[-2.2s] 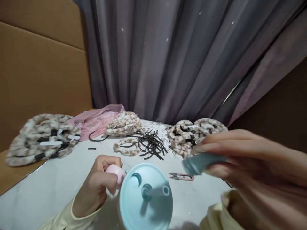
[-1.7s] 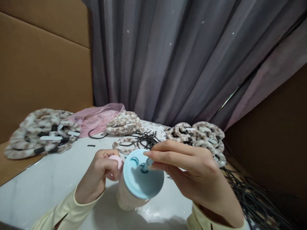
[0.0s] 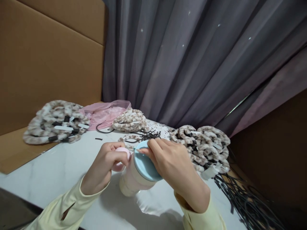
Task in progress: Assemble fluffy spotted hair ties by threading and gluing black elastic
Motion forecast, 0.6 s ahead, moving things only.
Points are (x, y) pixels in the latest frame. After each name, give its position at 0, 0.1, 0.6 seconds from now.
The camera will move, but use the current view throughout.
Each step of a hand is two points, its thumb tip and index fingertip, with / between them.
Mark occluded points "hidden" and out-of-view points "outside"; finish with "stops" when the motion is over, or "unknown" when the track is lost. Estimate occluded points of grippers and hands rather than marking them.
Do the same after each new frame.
pastel cup with blue lid and pink handle: (139, 171) (139, 171) (138, 165)
blue straw cap: (145, 150) (144, 149) (152, 148)
right hand: (143, 148)/(153, 155) (144, 150)/(150, 153) (150, 150)/(153, 152)

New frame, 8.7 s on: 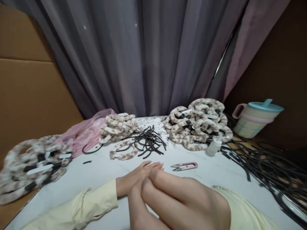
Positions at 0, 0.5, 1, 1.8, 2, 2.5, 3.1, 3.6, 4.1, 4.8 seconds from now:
fluffy spotted hair tie: (124, 151) (124, 151) (126, 150) (109, 139) (108, 130) hidden (132, 172) (134, 175) (136, 181) (132, 188)
black elastic strip: hidden hidden hidden (157, 131) (167, 123) (174, 127) (198, 168) (157, 164) (152, 180) (154, 174)
pink thread snips: (185, 167) (185, 167) (185, 167) (185, 167) (185, 167) (185, 167) (182, 160) (181, 155) stops
right hand: (130, 195)/(143, 207) (145, 168)/(136, 169) (160, 144)/(156, 142) (160, 116)/(160, 116) (166, 108)/(168, 109) (165, 111)/(166, 109) (182, 165)/(185, 165) (163, 165)/(159, 166) (160, 177)/(152, 178) (162, 177)/(153, 178)

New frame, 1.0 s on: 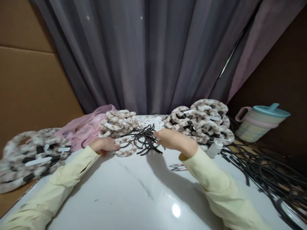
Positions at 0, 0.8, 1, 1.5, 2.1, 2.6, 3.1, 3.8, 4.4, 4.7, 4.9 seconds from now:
fluffy spotted hair tie: (125, 148) (107, 136) (107, 126) hidden (130, 170) (132, 173) (133, 180) (128, 187) (128, 188) (130, 186) (130, 185)
black elastic strip: hidden (158, 129) (168, 122) (175, 127) (197, 170) (156, 163) (149, 179) (152, 173) stops
pink thread snips: (178, 167) (178, 167) (178, 167) (178, 167) (181, 160) (181, 155) stops
left hand: (119, 148)/(111, 154) (115, 128)/(115, 128) (112, 122)/(113, 121) (134, 139)/(130, 139) (142, 177)/(146, 178) (147, 177)/(147, 169) (148, 189)/(151, 173) (151, 177)/(153, 172) (151, 172)/(151, 168) (150, 173)/(147, 169) (148, 175)/(147, 173)
right hand: (159, 143)/(155, 140) (161, 115)/(162, 115) (168, 107)/(170, 107) (167, 110)/(168, 108) (181, 165)/(184, 165) (162, 164)/(158, 165) (158, 177)/(150, 177) (159, 176)/(150, 177) (158, 173)/(149, 167) (159, 173)/(153, 171) (157, 176)/(153, 171)

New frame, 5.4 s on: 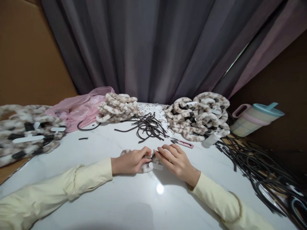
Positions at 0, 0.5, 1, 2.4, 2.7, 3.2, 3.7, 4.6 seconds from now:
fluffy spotted hair tie: (141, 163) (144, 162) (142, 158) (144, 161) (146, 164) (146, 164) (146, 164) (151, 178)
black elastic strip: (153, 155) (154, 158) (151, 150) (150, 149) (151, 154) (152, 151) (150, 151) (158, 158)
left hand: (148, 160)/(150, 158) (145, 164)/(155, 161) (150, 148)/(146, 147) (149, 147)/(149, 144) (150, 151)/(152, 152) (147, 154)/(148, 157) (147, 156)/(146, 161) (150, 173)/(158, 173)
right hand: (161, 156)/(155, 153) (158, 154)/(152, 151) (161, 157)/(152, 152) (153, 153)/(149, 153) (149, 159)/(149, 155) (151, 155)/(155, 164) (156, 157)/(160, 167) (162, 161)/(153, 152)

